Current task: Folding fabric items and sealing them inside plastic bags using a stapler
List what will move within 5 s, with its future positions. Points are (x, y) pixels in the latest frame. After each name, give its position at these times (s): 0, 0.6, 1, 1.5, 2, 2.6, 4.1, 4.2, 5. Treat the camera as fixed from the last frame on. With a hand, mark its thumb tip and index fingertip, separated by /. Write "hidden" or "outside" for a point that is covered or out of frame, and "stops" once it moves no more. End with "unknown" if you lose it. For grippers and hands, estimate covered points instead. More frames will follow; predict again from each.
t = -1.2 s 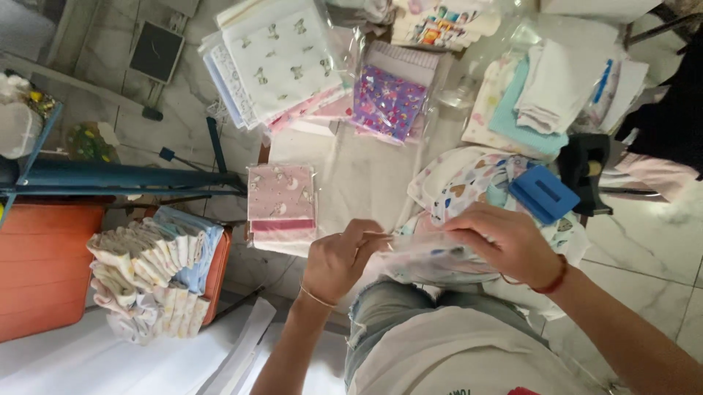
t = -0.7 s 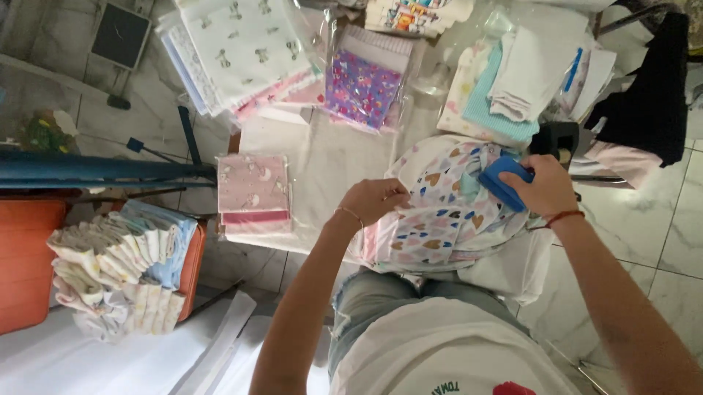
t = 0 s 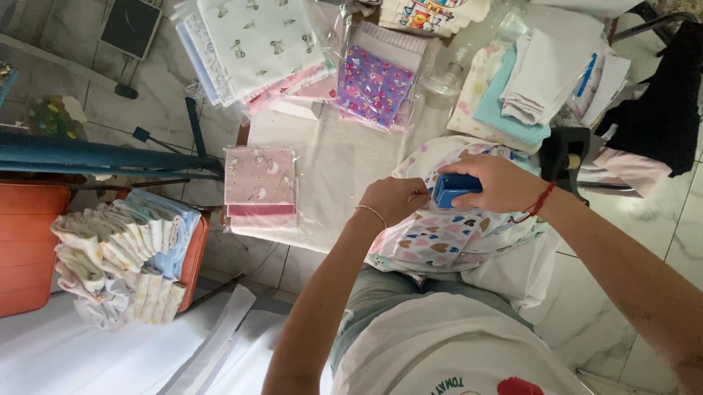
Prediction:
blue stapler: (456, 190) (455, 202) (460, 211) (499, 191) (505, 186) stops
bagged heart-print fabric: (428, 233) (427, 239) (429, 239) (432, 233) (423, 204) (413, 101) (383, 80) stops
bagged pink fabric: (260, 188) (260, 188) (260, 188) (260, 188) (260, 188) (253, 190) (285, 161) (305, 177) (325, 194)
left hand: (427, 198)/(422, 196) (426, 200)/(425, 197) (431, 205)/(429, 204) (425, 204)/(422, 203) (357, 181)/(351, 154) (267, 226)/(261, 205) (267, 238)/(246, 235) (290, 240)/(283, 236) (295, 242)/(290, 244)
right hand: (450, 207)/(440, 169) (448, 213)/(437, 181) (450, 210)/(445, 190) (498, 180)/(503, 166) (432, 208)/(430, 195) (417, 72)/(437, 73) (344, 202)/(336, 198) (366, 204)/(361, 198) (370, 200)/(377, 209)

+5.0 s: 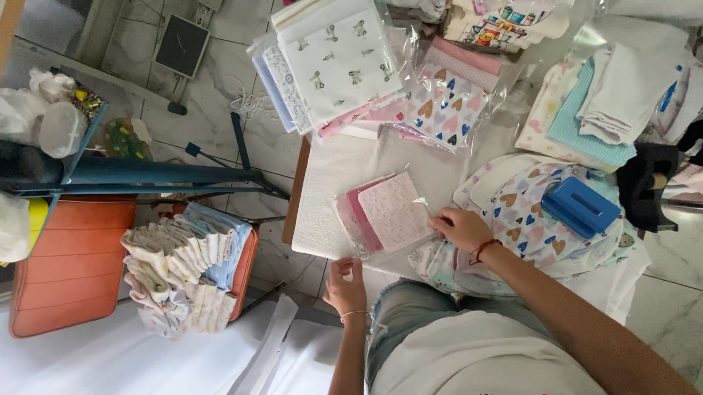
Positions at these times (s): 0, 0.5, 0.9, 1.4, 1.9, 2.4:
bagged pink fabric: (386, 213) (388, 212) (394, 212) (404, 217) (410, 219) (405, 216)
left hand: (356, 261)/(351, 263) (379, 243)/(363, 239) (412, 283)/(410, 273) (445, 276)/(439, 268) (453, 258)/(449, 255) (445, 266)/(437, 254)
right hand: (432, 220)/(437, 228) (444, 243)/(445, 244) (464, 228)/(467, 225) (461, 252)/(472, 247) (479, 261)/(475, 258) (422, 247)/(409, 229)

